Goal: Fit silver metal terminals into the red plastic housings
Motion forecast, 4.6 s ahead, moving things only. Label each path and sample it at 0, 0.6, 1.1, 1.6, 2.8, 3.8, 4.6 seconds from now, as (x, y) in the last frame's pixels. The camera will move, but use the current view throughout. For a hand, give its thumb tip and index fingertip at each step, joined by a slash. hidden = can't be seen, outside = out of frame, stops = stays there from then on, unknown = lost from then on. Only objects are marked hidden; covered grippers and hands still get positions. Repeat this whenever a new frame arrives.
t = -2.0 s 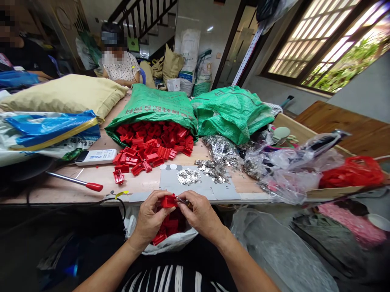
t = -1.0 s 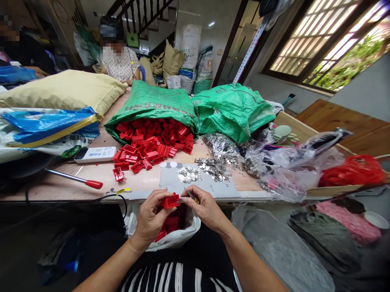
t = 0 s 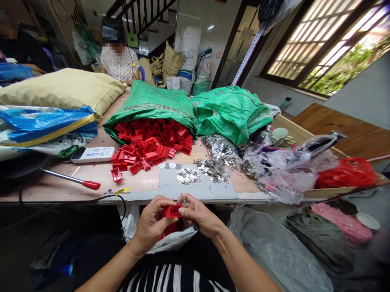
red plastic housing: (172, 211) (168, 204) (165, 203) (166, 196) (164, 191) stops
small yellow-handled screwdriver: (185, 203) (205, 183) (196, 188) (186, 194) (183, 193) (173, 195) (182, 194)
left hand: (176, 216)/(177, 206) (169, 209)/(166, 197) (168, 207)/(164, 196) (167, 199)/(168, 185) (168, 196)/(168, 183) (167, 196)/(170, 186) (167, 190)/(165, 182)
right hand: (181, 210)/(180, 204) (198, 182)/(197, 182) (202, 179)/(202, 179) (175, 200)/(179, 196) (180, 195)/(175, 192) (175, 196)/(172, 197) (182, 197)/(175, 192)

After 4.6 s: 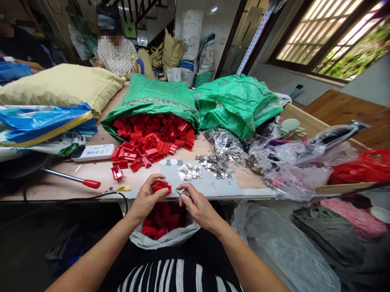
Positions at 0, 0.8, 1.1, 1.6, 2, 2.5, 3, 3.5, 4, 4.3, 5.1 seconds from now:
red plastic housing: (161, 187) (168, 196) (169, 214) hidden hidden hidden hidden hidden hidden hidden hidden
red plastic housing: hidden hidden hidden hidden hidden hidden (145, 163) (171, 188) (181, 208) (177, 209) (169, 204)
small yellow-handled screwdriver: (183, 192) (179, 194) (200, 186) (223, 176) (223, 180) (223, 184) (222, 186) (207, 190) (196, 195) (198, 197) (187, 202)
silver metal terminal: hidden hidden hidden hidden hidden hidden hidden (196, 189) (182, 194) (184, 196) (178, 200)
left hand: (167, 188)/(165, 180) (166, 190)/(169, 190) (171, 207)/(167, 208) (160, 185)/(159, 184) (149, 162)/(146, 152) (151, 159)/(150, 154) (151, 160)/(151, 157) (168, 183)/(170, 181) (179, 206)/(185, 193) (180, 214)/(180, 194) (175, 210)/(174, 197)
right hand: (183, 195)/(176, 189) (178, 198)/(170, 193) (188, 189)/(182, 189) (220, 175)/(218, 174) (218, 178)/(218, 178) (215, 182)/(214, 182) (215, 184)/(214, 183) (200, 189)/(199, 191) (185, 195)/(186, 196) (187, 198)/(188, 199) (179, 203)/(176, 205)

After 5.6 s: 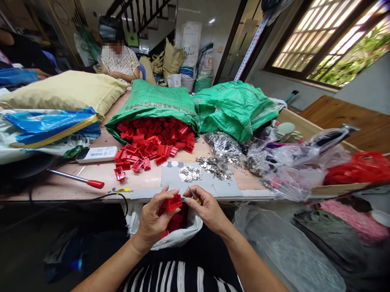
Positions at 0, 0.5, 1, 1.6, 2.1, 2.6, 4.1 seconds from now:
red plastic housing: (173, 203) (176, 211) (180, 212) (170, 200) (167, 197) (166, 196) (165, 189)
small yellow-handled screwdriver: (196, 197) (191, 201) (192, 203) (202, 183) hidden hidden (181, 190)
left hand: (175, 209)/(174, 197) (179, 213)/(181, 202) (184, 217)/(184, 205) (174, 205)/(168, 195) (171, 201)/(166, 192) (170, 201)/(166, 192) (170, 195)/(169, 183)
right hand: (185, 198)/(186, 199) (180, 205)/(187, 202) (187, 211)/(188, 205) (191, 184)/(192, 184) (196, 175)/(196, 177) (200, 174)/(199, 172) (181, 193)/(176, 191)

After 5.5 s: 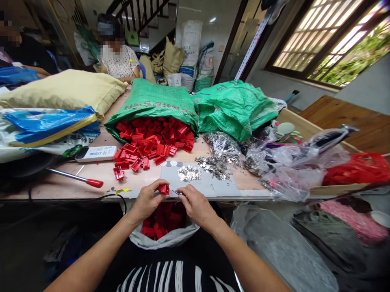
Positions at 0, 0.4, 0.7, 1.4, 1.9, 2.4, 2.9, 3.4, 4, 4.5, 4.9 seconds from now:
red plastic housing: (164, 189) (164, 190) (165, 188) (165, 189) (163, 190) (166, 196) (167, 198) (168, 199) hidden hidden hidden
left hand: (167, 194)/(169, 185) (167, 195)/(170, 185) (168, 195)/(171, 184) (167, 194)/(171, 185) (166, 195)/(168, 186) (163, 191)/(163, 192) (162, 193)/(166, 193) (164, 193)/(167, 194) (150, 185)/(149, 179) (134, 173)/(132, 165) (140, 176)/(139, 172)
right hand: (181, 195)/(175, 192) (179, 196)/(174, 195) (176, 195)/(172, 195) (176, 194)/(172, 196) (177, 195)/(172, 194) (174, 205)/(169, 192) (175, 203)/(168, 196) (178, 193)/(171, 200) (202, 184)/(200, 181) (219, 176)/(217, 173) (222, 179)/(220, 177)

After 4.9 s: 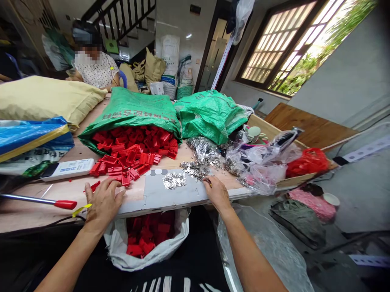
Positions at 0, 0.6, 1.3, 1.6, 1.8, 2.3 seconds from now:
red plastic housing: hidden (136, 176) (135, 182) (147, 200) (149, 212) (153, 216)
left hand: (121, 188)/(120, 184) (130, 191)/(135, 185) (137, 192)/(136, 189) (143, 208)/(144, 206) (147, 208)/(148, 210) (156, 220)/(150, 218)
right hand: (205, 182)/(203, 180) (199, 179)/(199, 178) (188, 183)/(188, 183) (191, 181)/(192, 181) stops

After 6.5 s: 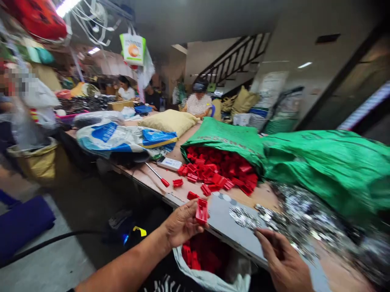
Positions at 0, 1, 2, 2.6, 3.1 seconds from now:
red plastic housing: (202, 211) (211, 235) (209, 247) (209, 247) (213, 234)
small yellow-handled screwdriver: (275, 243) (232, 235) (242, 241) (239, 241) (238, 244)
silver metal terminal: hidden (221, 227) (223, 236) stops
left hand: (200, 204)/(207, 202) (211, 221)/(212, 228) (217, 232)/(219, 236) (220, 237)/(219, 242) (219, 246)/(221, 230)
right hand: (256, 238)/(257, 234) (224, 231)/(218, 230) (228, 236)/(226, 236) (226, 238)/(225, 241) (228, 241)/(225, 239)

